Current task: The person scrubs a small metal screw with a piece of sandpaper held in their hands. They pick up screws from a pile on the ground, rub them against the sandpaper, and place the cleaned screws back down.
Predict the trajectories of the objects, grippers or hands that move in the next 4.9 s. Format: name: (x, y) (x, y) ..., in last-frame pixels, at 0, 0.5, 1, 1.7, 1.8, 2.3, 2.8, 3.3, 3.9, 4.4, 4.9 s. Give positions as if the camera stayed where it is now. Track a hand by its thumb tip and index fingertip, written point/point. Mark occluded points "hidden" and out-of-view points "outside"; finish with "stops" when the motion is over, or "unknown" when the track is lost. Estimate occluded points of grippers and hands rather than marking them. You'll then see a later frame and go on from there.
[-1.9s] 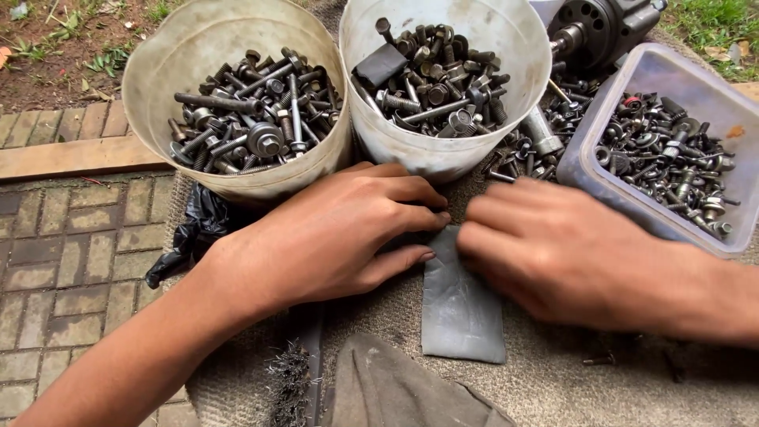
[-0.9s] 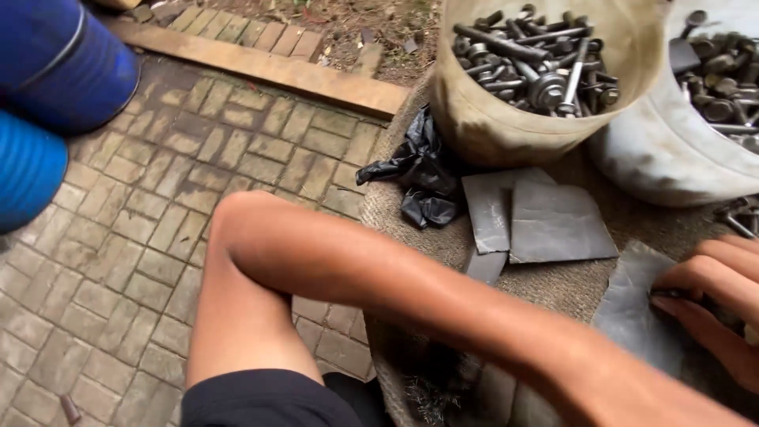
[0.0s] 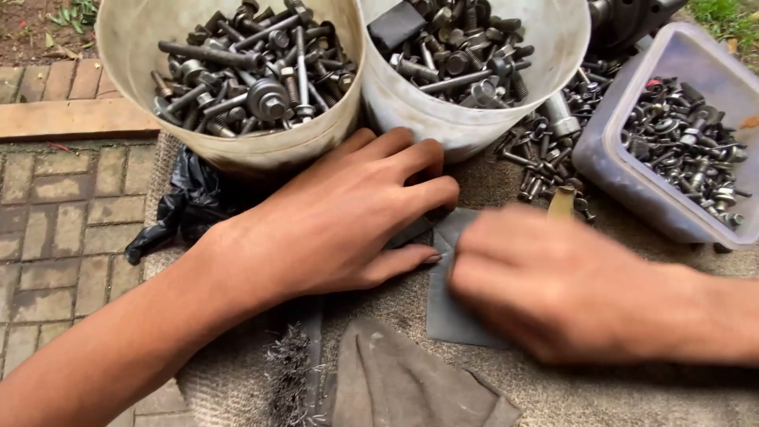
grey sandpaper sheet: (458, 282) (478, 290) (473, 272) (487, 304) (490, 302) (486, 303) (486, 265) (491, 285) (498, 280) stops
left hand: (430, 258)/(439, 205) (439, 260)/(445, 204) (434, 258)/(445, 208) (433, 258)/(450, 207) (440, 262)/(450, 208) (435, 257)/(452, 207) (438, 258)/(445, 208) (444, 258)/(447, 206) stops
right hand: (465, 289)/(490, 290) (465, 229)/(483, 228) (469, 335)/(493, 332) (478, 271)/(488, 270) (477, 254)/(496, 254) (471, 278)/(479, 273) (484, 342)/(467, 335) (490, 227)/(505, 232) (510, 228)/(518, 223) (523, 236)/(513, 222) (518, 233)/(524, 215)

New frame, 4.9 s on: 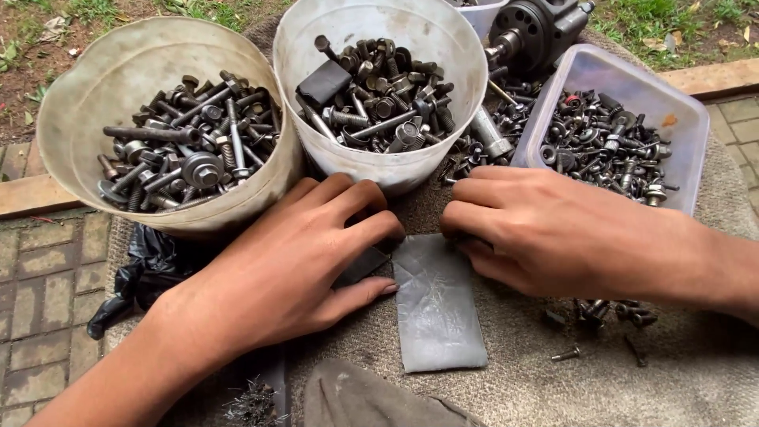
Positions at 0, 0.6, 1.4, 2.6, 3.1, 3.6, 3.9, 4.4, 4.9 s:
left hand: (397, 288)/(392, 241) (396, 287)/(393, 240) (396, 286)/(390, 240) (399, 300)/(391, 255) (400, 298)/(397, 251) (399, 294)/(394, 259) (397, 291)/(397, 256) (396, 296)/(396, 257) (395, 297)/(402, 255)
right hand: (465, 255)/(466, 237) (460, 251)/(465, 245) (469, 248)/(441, 250) (463, 265)/(441, 254) (452, 273)/(431, 273) (463, 281)/(447, 280) (464, 256)/(445, 260) (452, 246)/(431, 249) (465, 252)/(461, 257)

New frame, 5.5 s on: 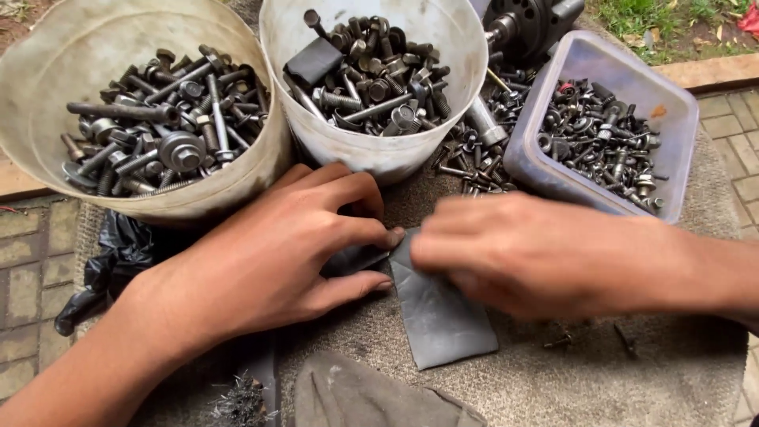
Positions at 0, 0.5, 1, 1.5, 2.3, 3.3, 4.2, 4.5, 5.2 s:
grey sandpaper sheet: (442, 302) (443, 304) (435, 277) (440, 287) (451, 296) (432, 260) (446, 302) stops
left hand: (391, 284)/(395, 244) (388, 286)/(390, 250) (387, 284)/(399, 248) (396, 284)/(405, 248) (400, 282)/(411, 240) (390, 281)/(400, 246) (401, 302)/(402, 244) (431, 376)/(422, 302) (420, 359)/(443, 289)
right hand: (459, 269)/(453, 275) (438, 247)/(414, 256) (438, 333)/(450, 337) (465, 340)/(490, 344) (477, 274)/(470, 280) (426, 357)/(430, 349) (447, 227)/(427, 228) (457, 248)/(450, 238) (450, 255)/(442, 239)

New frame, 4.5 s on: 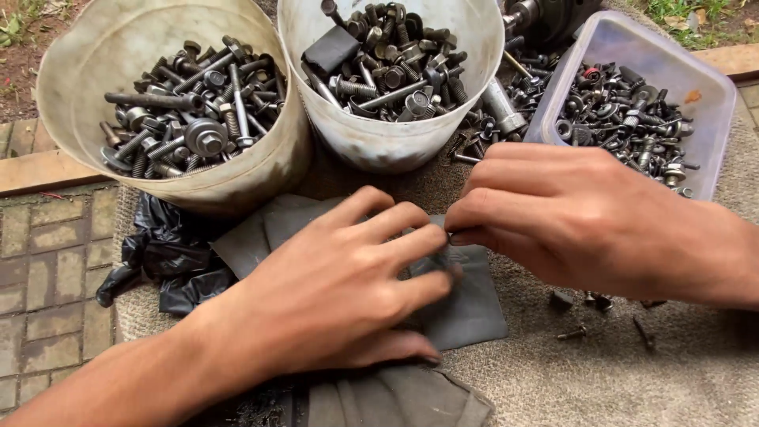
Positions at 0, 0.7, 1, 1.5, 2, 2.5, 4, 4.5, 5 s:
grey sandpaper sheet: (463, 288) (458, 288) (462, 288) (442, 276) (432, 272) (435, 251) (438, 245) (445, 251) (446, 252)
small silver screw: (452, 236) (453, 238) (454, 239) (455, 241) (476, 235) (454, 222) hidden hidden (503, 215)
left hand: (435, 356)/(428, 285) (425, 340)/(450, 273) (438, 371)/(435, 275) (420, 286)/(414, 276) (398, 311)/(378, 287) (417, 245)/(430, 240) (422, 273)/(404, 265) (425, 281)/(419, 267) (421, 290)/(418, 273)
right hand: (462, 230)/(456, 221) (457, 239)/(449, 223) (452, 239)/(454, 225) (450, 259)/(458, 235) (462, 208)/(490, 247) (455, 230)/(453, 210) (444, 314)/(478, 298) (518, 207)/(497, 190) (611, 319)/(594, 271)

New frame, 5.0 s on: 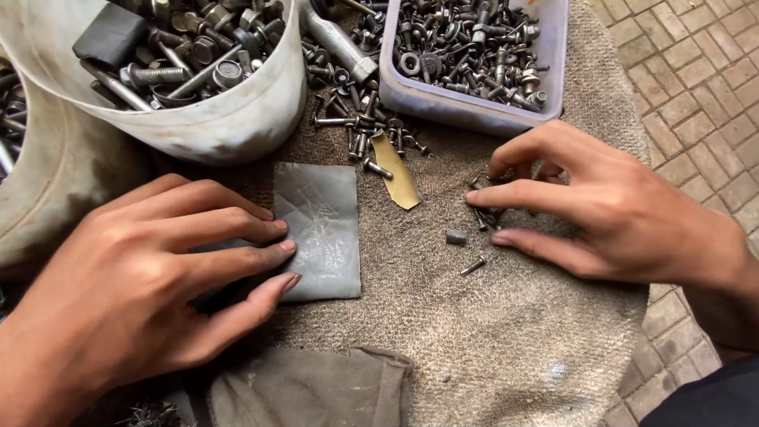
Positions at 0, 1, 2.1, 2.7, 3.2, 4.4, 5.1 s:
grey sandpaper sheet: (317, 231) (319, 229) (325, 233) (325, 234) (324, 233) (300, 246) (303, 248)
small dark flat-head screw: hidden (510, 187) (516, 198) (516, 195) (511, 194) (300, 244) (292, 184)
left hand: (298, 281)/(293, 263) (297, 280)/(300, 256) (300, 279)/(305, 260) (299, 281)/(304, 262) (299, 278)/(303, 260) (295, 290)/(268, 183) (295, 313)/(267, 189)
right hand: (500, 241)/(474, 200) (546, 162)/(515, 180) (519, 203)/(524, 185) (516, 198)/(518, 170) (518, 199)/(521, 188) (302, 249)/(297, 244) (292, 193)/(262, 171)

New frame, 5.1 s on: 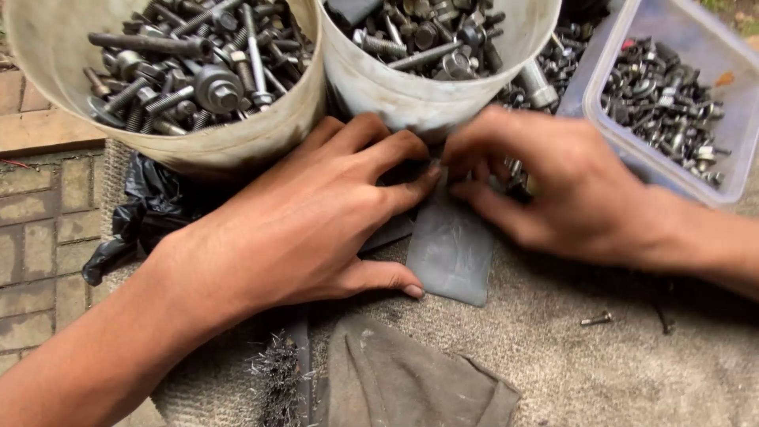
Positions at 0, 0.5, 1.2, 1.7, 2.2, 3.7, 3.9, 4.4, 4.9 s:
grey sandpaper sheet: (452, 237) (452, 217) (449, 241) (453, 249) (454, 263) (368, 307) (367, 303) (362, 293) (359, 293)
left hand: (421, 295)/(437, 173) (411, 285)/(427, 169) (420, 293)/(428, 180) (422, 298)/(413, 203) (434, 297)/(407, 218) (352, 249)/(359, 229) (348, 269)/(374, 189) (361, 245)/(409, 203) (351, 241)/(409, 181)
right hand: (458, 184)/(448, 155) (462, 286)/(420, 282) (451, 224)/(446, 217) (433, 224)/(436, 208) (438, 216)/(433, 208) (368, 327)/(360, 307) (364, 287)/(359, 265) (383, 298)/(362, 283) (389, 294)/(366, 289)

